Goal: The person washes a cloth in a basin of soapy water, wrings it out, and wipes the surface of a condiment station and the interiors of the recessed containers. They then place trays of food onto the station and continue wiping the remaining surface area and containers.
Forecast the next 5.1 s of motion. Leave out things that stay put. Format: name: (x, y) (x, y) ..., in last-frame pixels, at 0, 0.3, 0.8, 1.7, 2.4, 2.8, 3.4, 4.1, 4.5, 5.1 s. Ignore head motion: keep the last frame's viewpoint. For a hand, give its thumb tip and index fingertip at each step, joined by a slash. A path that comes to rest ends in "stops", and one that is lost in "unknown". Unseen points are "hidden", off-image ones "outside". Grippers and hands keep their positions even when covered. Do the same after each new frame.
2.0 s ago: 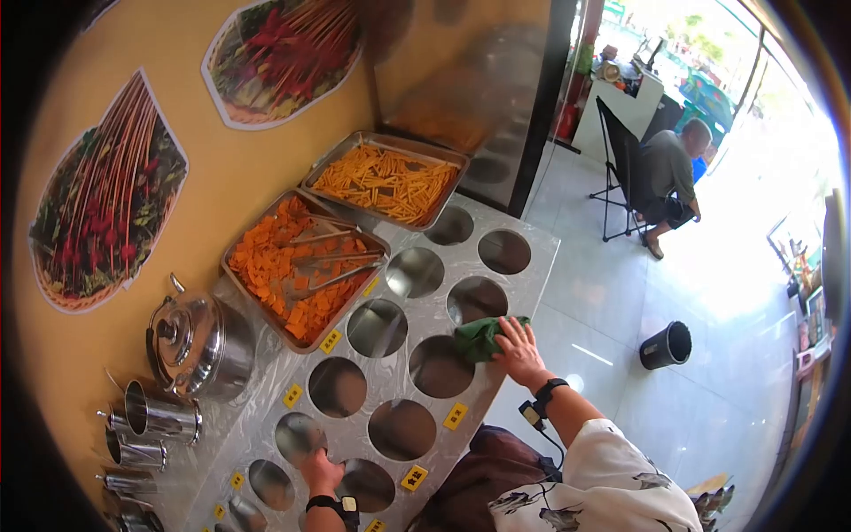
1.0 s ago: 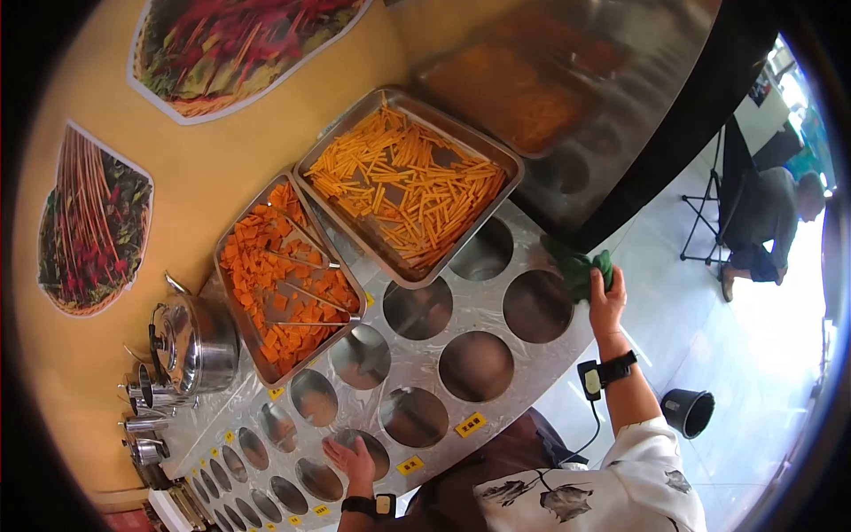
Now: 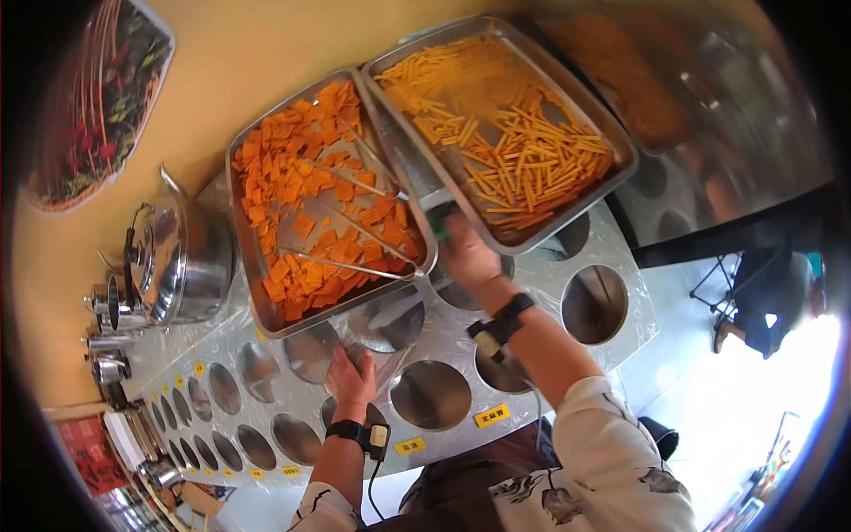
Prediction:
green cloth: (443, 219) (431, 262) (597, 318) (530, 312) (523, 276) (548, 261) (560, 348) (579, 440) (430, 482) outside
left hand: (370, 352)/(340, 342) (369, 351)/(338, 343) (367, 351)/(340, 344) (365, 351)/(340, 345) (364, 352)/(342, 348) (364, 352)/(341, 347) (363, 351)/(340, 344) (393, 394)/(365, 371) (447, 482)/(433, 463) outside
right hand: (443, 245)/(445, 220) (412, 301)/(412, 273) (562, 332)/(569, 315) (537, 317)/(529, 307) (524, 289)/(523, 274) (538, 268)/(542, 250) (528, 378)/(522, 363) (590, 429)/(587, 423) (424, 506)/(419, 487) outside/(349, 521)

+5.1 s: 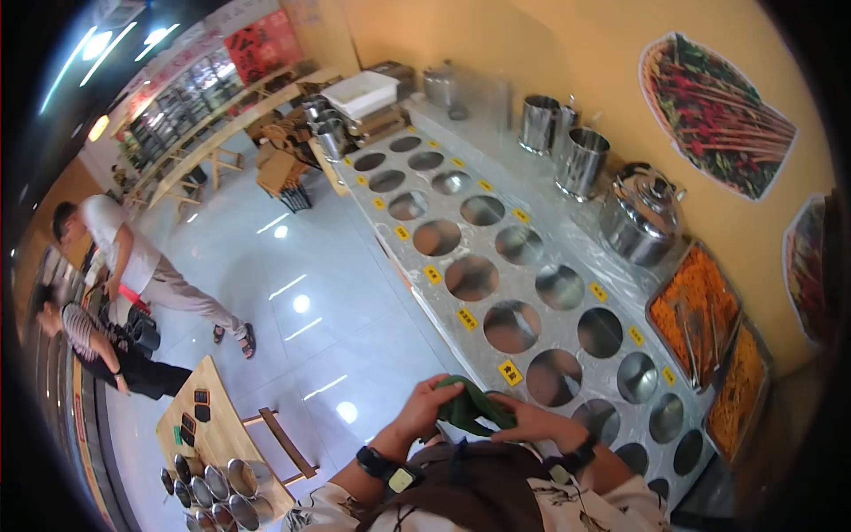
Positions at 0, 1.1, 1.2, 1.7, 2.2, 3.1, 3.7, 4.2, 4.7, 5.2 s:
green cloth: (472, 407) (511, 264) (503, 245) (483, 227) (436, 270) (485, 232) (485, 234) (495, 238) (510, 211) (459, 202)
left hand: (458, 381)/(465, 384) (328, 323)/(330, 331) (334, 316)/(336, 324) (349, 289)/(348, 297) (338, 253)/(338, 259) (337, 247)/(336, 252) (342, 249)/(342, 254) (333, 248)/(332, 251) (324, 251)/(322, 255) (321, 265)/(319, 265)
right hand: (491, 435)/(494, 397) (470, 271)/(490, 278) (462, 257)/(481, 262) (444, 233)/(462, 225) (405, 283)/(419, 277) (459, 230)/(479, 237) (460, 239)/(476, 242) (473, 237)/(494, 238) (479, 200)/(496, 209) (434, 212)/(446, 211)

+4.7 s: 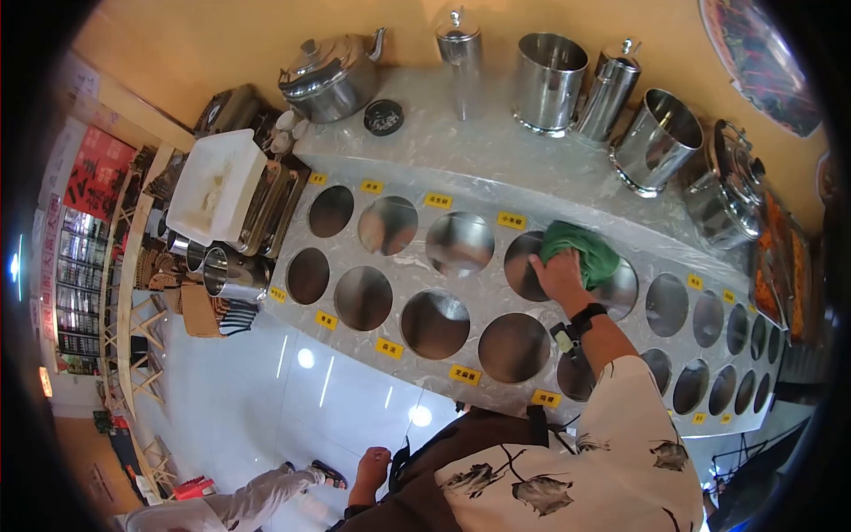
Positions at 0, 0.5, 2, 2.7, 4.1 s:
green cloth: (580, 251) (505, 281) (512, 273) (509, 248) (502, 253)
left hand: (387, 451)/(383, 450) (393, 457)/(387, 454) (389, 451)/(392, 449) (394, 457)/(395, 454) (397, 465)/(393, 463)
right hand: (530, 258)/(548, 250) (486, 322)/(494, 302) (515, 294)/(514, 292) (509, 272)/(506, 267) (481, 287)/(489, 260)

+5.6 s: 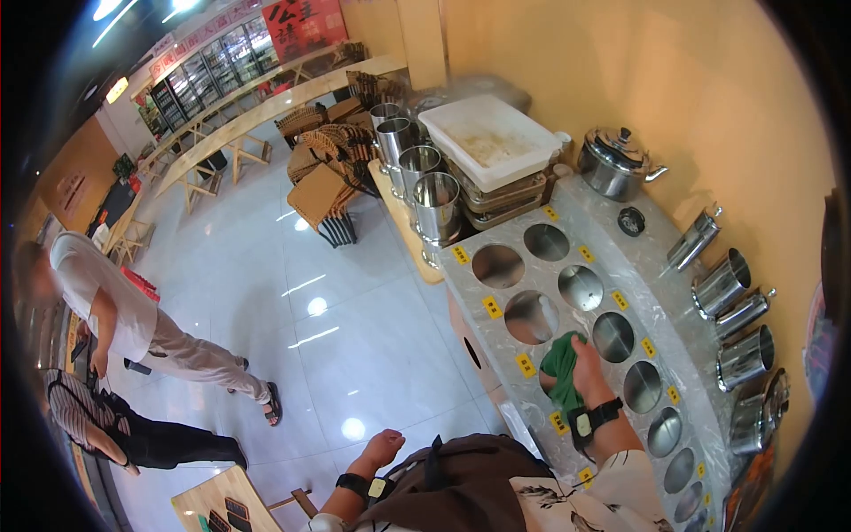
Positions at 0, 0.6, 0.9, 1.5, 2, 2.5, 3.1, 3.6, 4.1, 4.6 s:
green cloth: (562, 367) (551, 298) (531, 309) (514, 280) (502, 259) (538, 248) (544, 247) (529, 245) (531, 240) (536, 249)
left hand: (403, 439)/(398, 437) (394, 408)/(389, 408) (401, 356)/(398, 352) (473, 255)/(472, 238) stops
right hand: (572, 337)/(563, 342) (574, 275)/(562, 280) (527, 336)/(531, 332) (506, 337)/(499, 335) (476, 301)/(470, 282) (508, 275)/(512, 258) (508, 287)/(519, 269) (534, 306)/(532, 298) (551, 285)/(541, 270) (525, 282)/(520, 268)

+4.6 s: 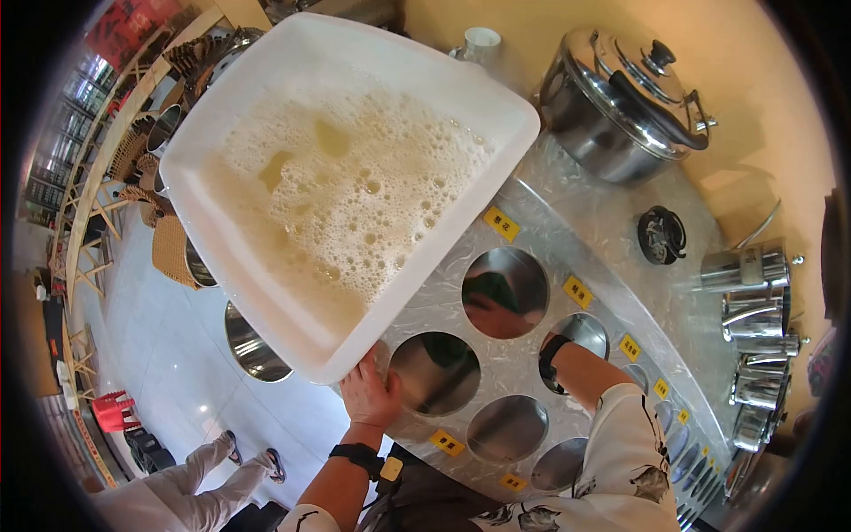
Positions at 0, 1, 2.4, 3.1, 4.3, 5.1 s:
green cloth: (488, 291) (501, 295) (541, 327) (526, 404) (517, 410) (564, 451)
right hand: (480, 332)/(467, 314) (515, 330)/(516, 294) (532, 337)/(525, 330) (543, 382)/(542, 384) (497, 432)/(485, 418) (554, 480)/(555, 477)

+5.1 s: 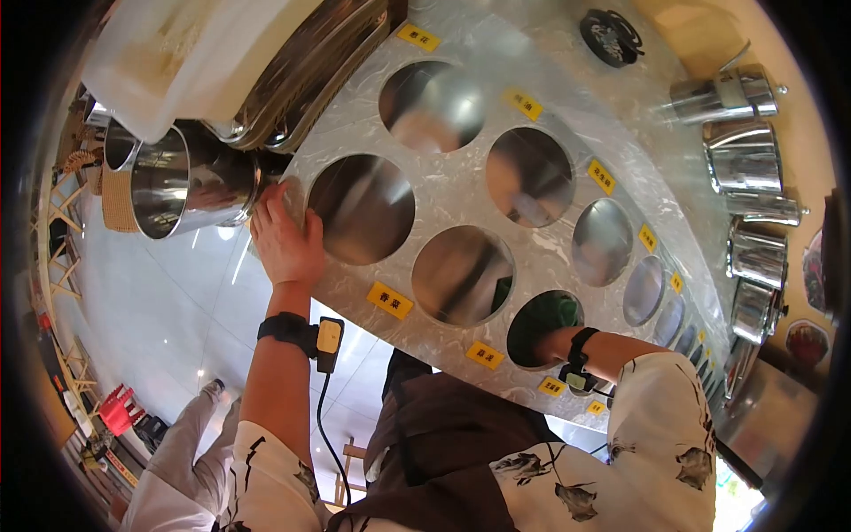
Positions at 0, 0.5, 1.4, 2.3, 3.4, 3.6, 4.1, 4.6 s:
green cloth: (545, 319) (553, 311) (489, 200) (596, 251) (585, 248) (579, 244) (627, 271) (606, 286)
left hand: (307, 214)/(285, 183) (308, 214)/(285, 184) (309, 215)/(286, 183) (307, 216)/(285, 185) (512, 320)/(504, 287) (510, 320)/(501, 288) (509, 321)/(501, 291) (518, 319)/(511, 296)
right hand: (540, 360)/(540, 357) (523, 350)/(510, 328) (501, 281)/(500, 253) (529, 290)/(543, 273) (561, 285)/(569, 253) (563, 274)/(577, 239) (604, 264)/(625, 255) (587, 325)/(588, 327)

